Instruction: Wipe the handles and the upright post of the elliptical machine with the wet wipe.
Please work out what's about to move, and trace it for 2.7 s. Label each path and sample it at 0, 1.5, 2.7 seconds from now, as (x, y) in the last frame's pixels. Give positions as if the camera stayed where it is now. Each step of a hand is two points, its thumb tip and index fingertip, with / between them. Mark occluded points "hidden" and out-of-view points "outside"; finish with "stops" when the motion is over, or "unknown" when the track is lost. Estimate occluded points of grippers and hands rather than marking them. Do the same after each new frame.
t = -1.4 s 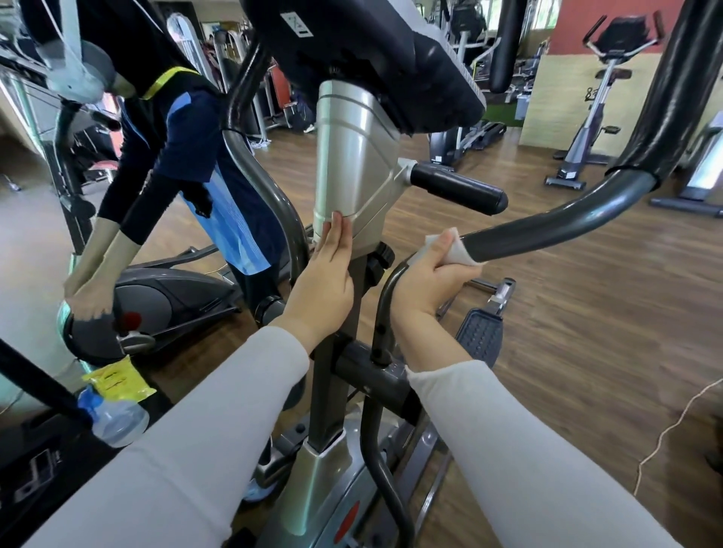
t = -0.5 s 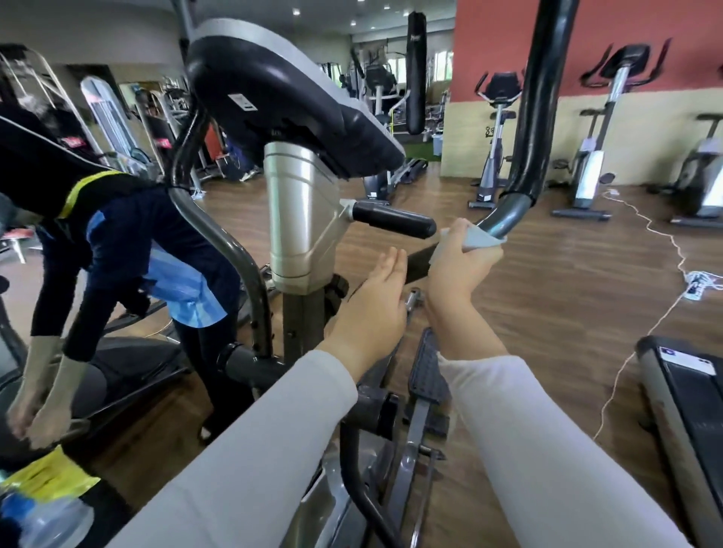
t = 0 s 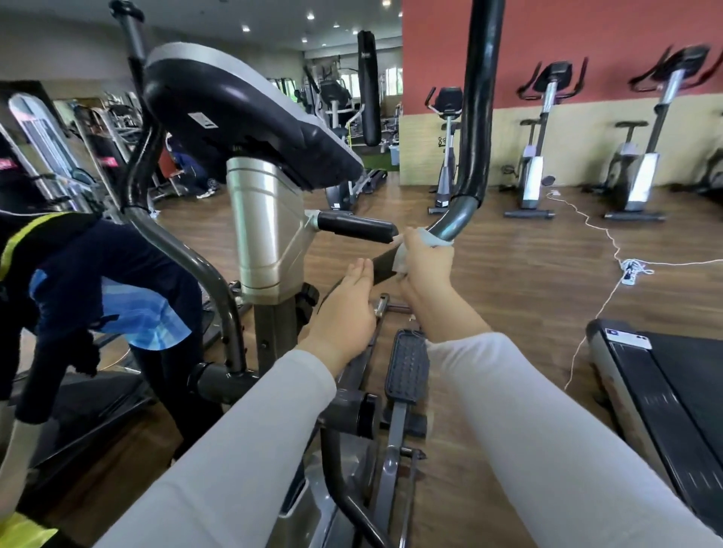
white wet wipe: (420, 245) (529, 139) (461, 194)
left hand: (359, 298)/(366, 255) (452, 215)/(428, 197) (443, 212)/(447, 211)
right hand: (402, 230)/(410, 236) (528, 159)/(515, 160) (478, 216)/(447, 185)

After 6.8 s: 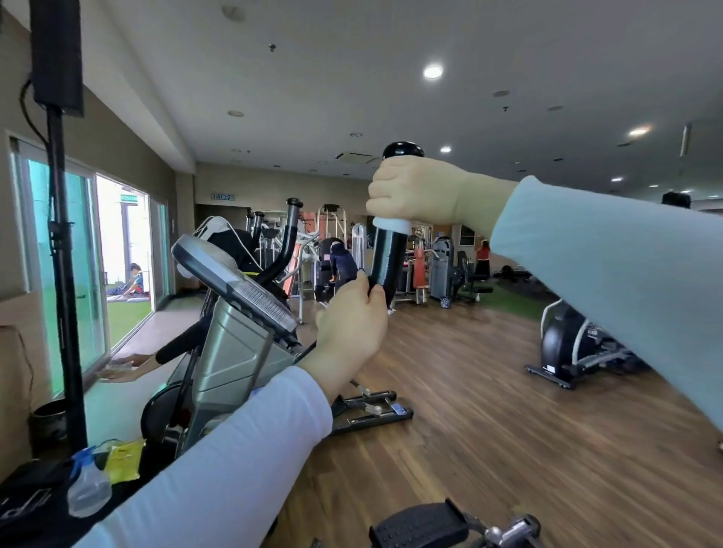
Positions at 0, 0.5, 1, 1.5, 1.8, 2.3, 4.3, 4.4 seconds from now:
white wet wipe: hidden hidden (401, 220) (425, 246) (470, 257) (634, 380) (443, 317) (443, 322)
left hand: (372, 283)/(379, 300) (379, 275)/(391, 280) (393, 264)/(387, 227) (399, 265)/(374, 221) (428, 269)/(409, 220) (569, 346)/(547, 304) (439, 309)/(422, 299) (432, 320)/(413, 310)

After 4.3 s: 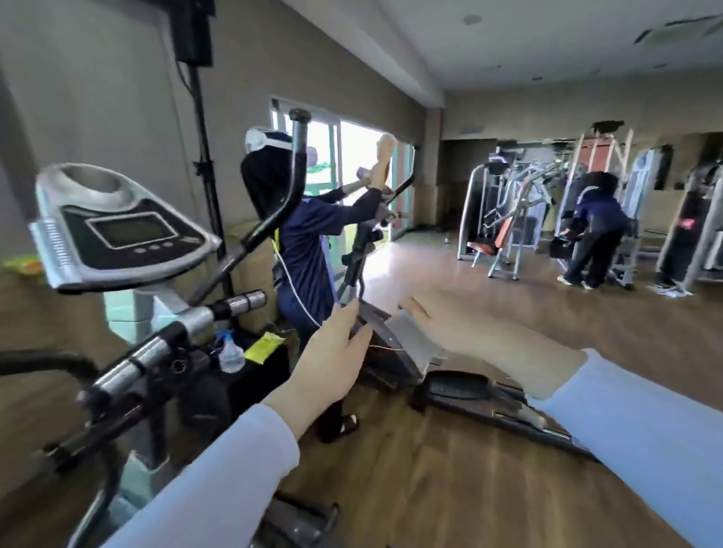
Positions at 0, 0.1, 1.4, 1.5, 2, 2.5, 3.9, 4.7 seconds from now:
white wet wipe: (413, 339) (365, 350) hidden hidden outside outside outside outside
left hand: (369, 320)/(357, 290) (315, 340)/(301, 308) unknown
right hand: (404, 295)/(406, 322) (354, 309)/(370, 342) unknown

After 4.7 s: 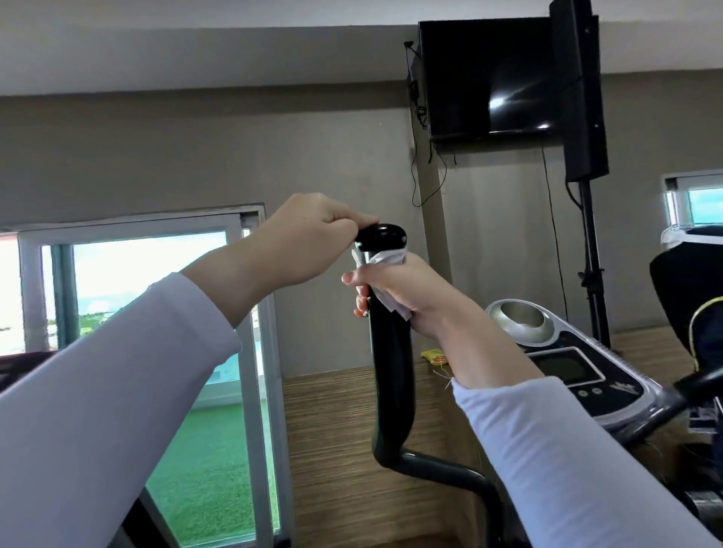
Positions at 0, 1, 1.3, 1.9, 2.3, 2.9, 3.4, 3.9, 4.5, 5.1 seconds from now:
white wet wipe: (384, 277) (380, 265) (401, 273) (387, 301) (389, 336) (391, 393) (392, 390) (394, 403) (384, 422) (385, 429)
left hand: (343, 222)/(382, 217) (355, 224)/(383, 220) (364, 235)/(378, 215) (367, 225)/(392, 222) (368, 239)/(384, 213) (400, 315)/(420, 278) (392, 333)/(410, 294) (406, 362)/(415, 326) (416, 385)/(420, 345) (420, 392)/(424, 353)
right hand: (342, 282)/(359, 282) (356, 268)/(378, 262) (354, 266)/(376, 283) (356, 312)/(376, 294) (355, 342)/(375, 330) (362, 396)/(385, 372) (363, 388)/(390, 363) (358, 407)/(384, 388) (367, 403)/(388, 395) (355, 427)/(385, 413)

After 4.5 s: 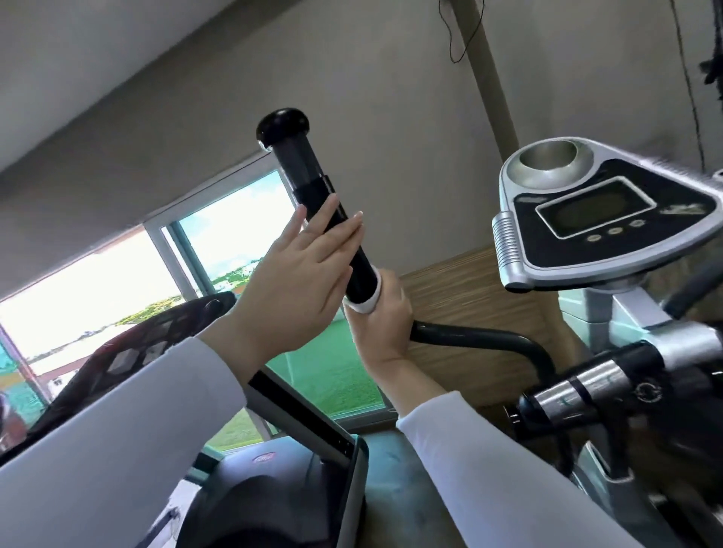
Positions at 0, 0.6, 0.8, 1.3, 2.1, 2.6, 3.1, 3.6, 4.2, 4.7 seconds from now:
white wet wipe: (365, 302) (374, 308) (377, 309) (404, 328) (441, 333) (439, 331) (450, 330) (441, 311) (518, 352) (560, 455)
left hand: (348, 262)/(357, 225) (360, 268)/(369, 232) (369, 274)/(376, 244) (374, 279)/(379, 254) (376, 286)/(379, 259) (379, 287)/(381, 259) (379, 289)/(380, 264) (391, 291)/(390, 262) (445, 332)/(443, 298) (436, 427)/(442, 363)
right hand: (346, 289)/(364, 279) (347, 310)/(369, 295) (350, 307)/(366, 293) (398, 330)/(407, 329) (444, 339)/(450, 328) (441, 338)/(440, 331) (455, 348)/(458, 331) (444, 310)/(453, 320) (509, 323)/(527, 359) (559, 417)/(571, 455)

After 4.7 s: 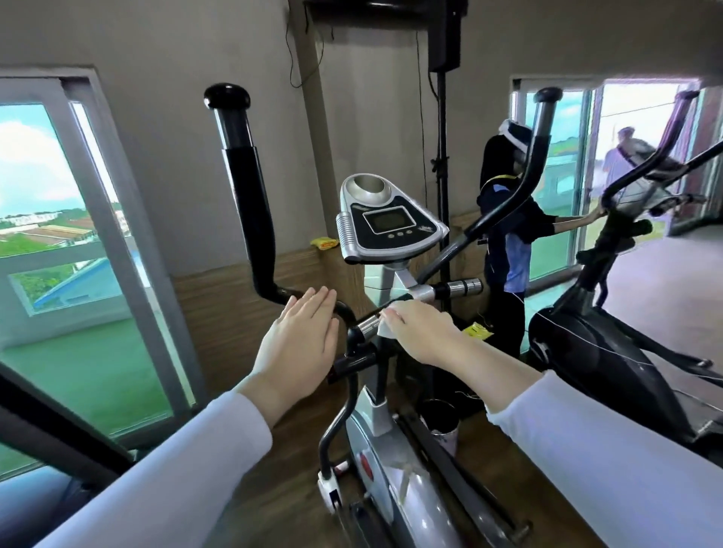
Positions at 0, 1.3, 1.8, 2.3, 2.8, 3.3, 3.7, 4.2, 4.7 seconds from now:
white wet wipe: (386, 327) hidden hidden hidden hidden hidden hidden outside outside

